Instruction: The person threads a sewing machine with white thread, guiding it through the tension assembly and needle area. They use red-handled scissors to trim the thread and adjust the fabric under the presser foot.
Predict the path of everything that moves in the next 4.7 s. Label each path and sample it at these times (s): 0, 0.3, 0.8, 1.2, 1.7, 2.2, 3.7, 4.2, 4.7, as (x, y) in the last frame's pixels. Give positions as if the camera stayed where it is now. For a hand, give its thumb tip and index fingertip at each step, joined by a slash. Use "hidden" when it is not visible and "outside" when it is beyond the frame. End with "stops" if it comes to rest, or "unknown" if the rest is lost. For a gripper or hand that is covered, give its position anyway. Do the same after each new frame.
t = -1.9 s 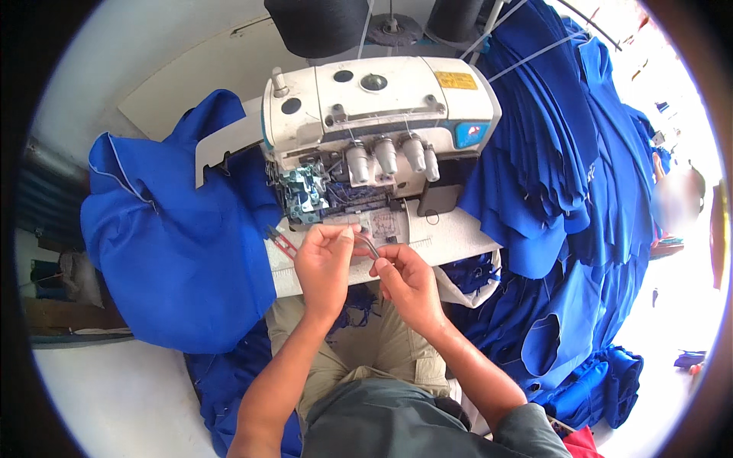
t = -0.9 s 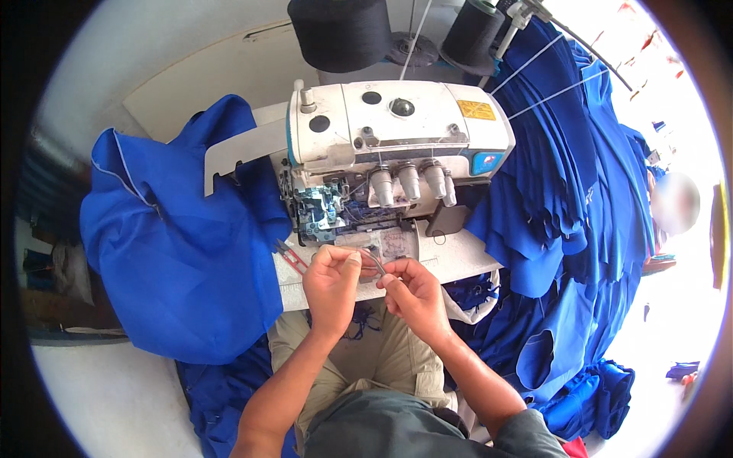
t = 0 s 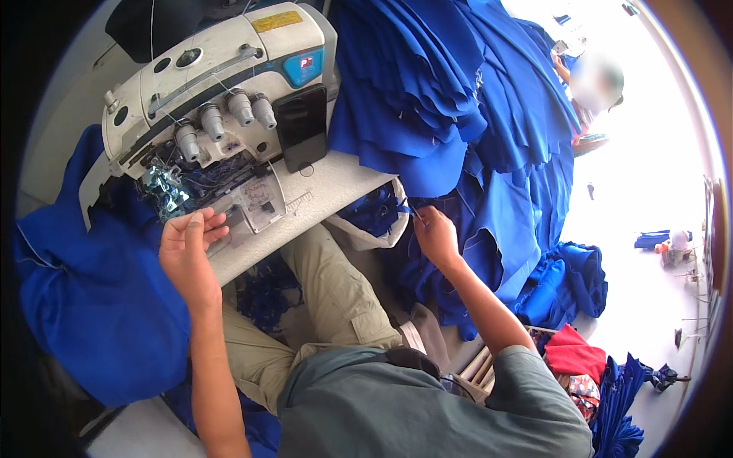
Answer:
curved metal tweezers: (417, 215) (413, 204) (402, 212) (388, 221) (233, 229) (228, 228) (213, 196) (202, 200) (197, 201)
left hand: (196, 215)/(203, 215) (198, 214)/(204, 214) (199, 213)/(205, 213) (198, 216)/(205, 214) (204, 224)/(210, 224) (207, 227)/(211, 226) (225, 222)/(207, 196) (223, 227)/(201, 197) (221, 226)/(198, 198)
right hand: (418, 219)/(421, 215) (410, 202)/(413, 204) (415, 202)/(415, 206) (399, 233)/(396, 227) (242, 238)/(241, 235) (236, 236)/(235, 233) (225, 200)/(227, 202) (214, 204)/(214, 208) (211, 207)/(210, 210)

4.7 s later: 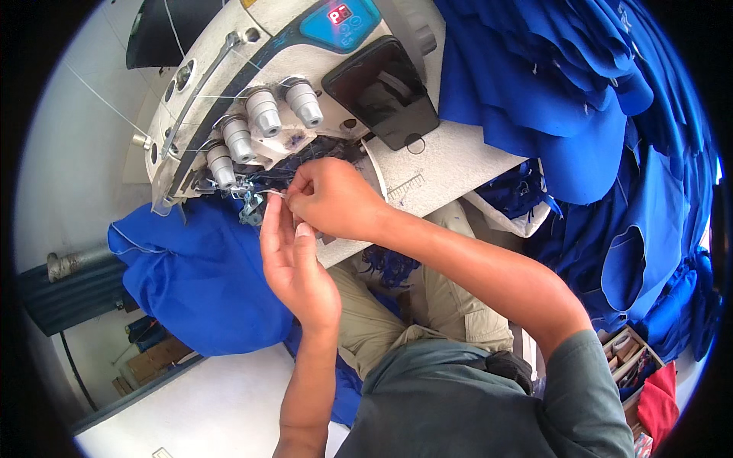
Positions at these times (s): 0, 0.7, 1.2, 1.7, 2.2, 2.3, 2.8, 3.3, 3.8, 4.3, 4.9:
curved metal tweezers: (281, 195) (280, 193) (280, 193) (279, 191) (278, 191) (278, 190) (279, 188) (281, 185) (313, 176) (363, 180) (366, 182)
red-handled thread snips: hidden hidden hidden hidden hidden hidden hidden hidden hidden (278, 236) (254, 263)
right hand: (296, 201)/(299, 201) (294, 197)/(298, 206) (295, 199)/(297, 205) (293, 197)/(297, 204) (290, 195)/(294, 199) (291, 197)/(295, 202) (291, 194)/(295, 202) (296, 193)/(299, 195) (326, 188)/(327, 190) (368, 194)/(369, 198) (372, 193)/(375, 194)

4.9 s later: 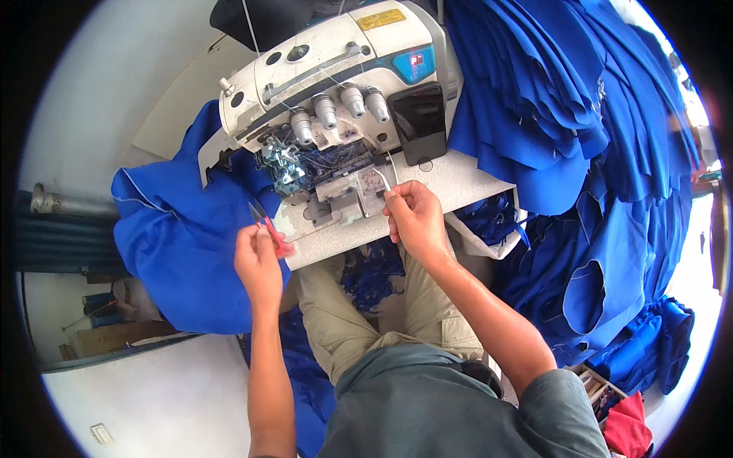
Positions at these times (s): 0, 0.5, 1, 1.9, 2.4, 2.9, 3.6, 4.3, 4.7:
curved metal tweezers: (386, 184) (392, 184) (389, 185) (389, 185) (507, 231) (531, 254) (409, 203) (425, 253) (413, 275)
red-handled thread snips: (271, 231) hidden hidden hidden (284, 233) (276, 216) hidden hidden hidden
hinged white looper cover: (355, 194) (355, 194) (355, 194) (355, 194) (355, 194) (355, 194) (357, 192) (326, 170) (326, 170)
swing-out metal cloth plate: (214, 149) (214, 149) (214, 149) (214, 149) (214, 149) (214, 149) (214, 149) (241, 133) (259, 162)
left hand: (264, 229)/(272, 228) (327, 196)/(348, 209) (339, 179)/(357, 199) (342, 177)/(357, 194) (284, 244)/(297, 247) (281, 222)/(280, 224) (243, 215)/(249, 220) (227, 149)/(234, 157) (258, 174)/(257, 164)
right hand: (389, 193)/(390, 197) (395, 192)/(397, 196) (392, 193)/(393, 198) (391, 193)/(393, 198) (511, 240)/(511, 240) (533, 260)/(537, 255) (388, 216)/(382, 204) (429, 258)/(413, 268) (419, 277)/(402, 275)

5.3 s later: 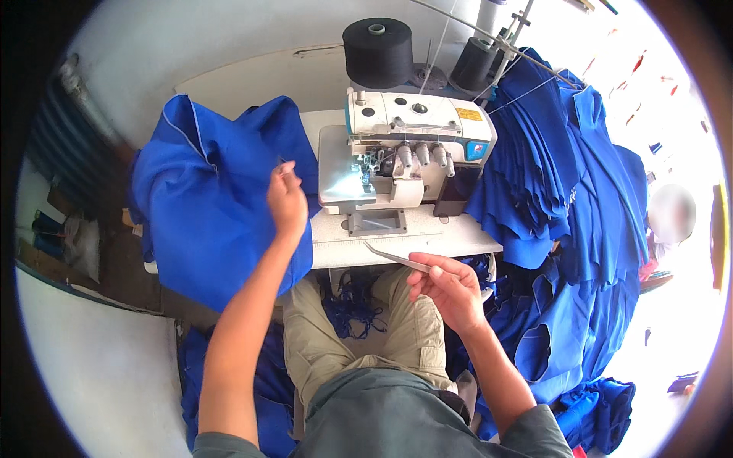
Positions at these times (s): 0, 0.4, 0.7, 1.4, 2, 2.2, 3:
curved metal tweezers: (407, 262) (415, 238) (411, 227) (393, 201) (388, 204) (385, 203) (390, 196)
red-handled thread snips: (281, 164) (292, 201) stops
left hand: (290, 167)/(294, 168) (292, 204)/(288, 210) stops
right hand: (436, 270)/(415, 255) (442, 235)/(414, 227) (414, 218)/(399, 219) (379, 189)/(373, 185) (375, 192)/(371, 187) (373, 190)/(371, 186) (384, 183)/(374, 180)

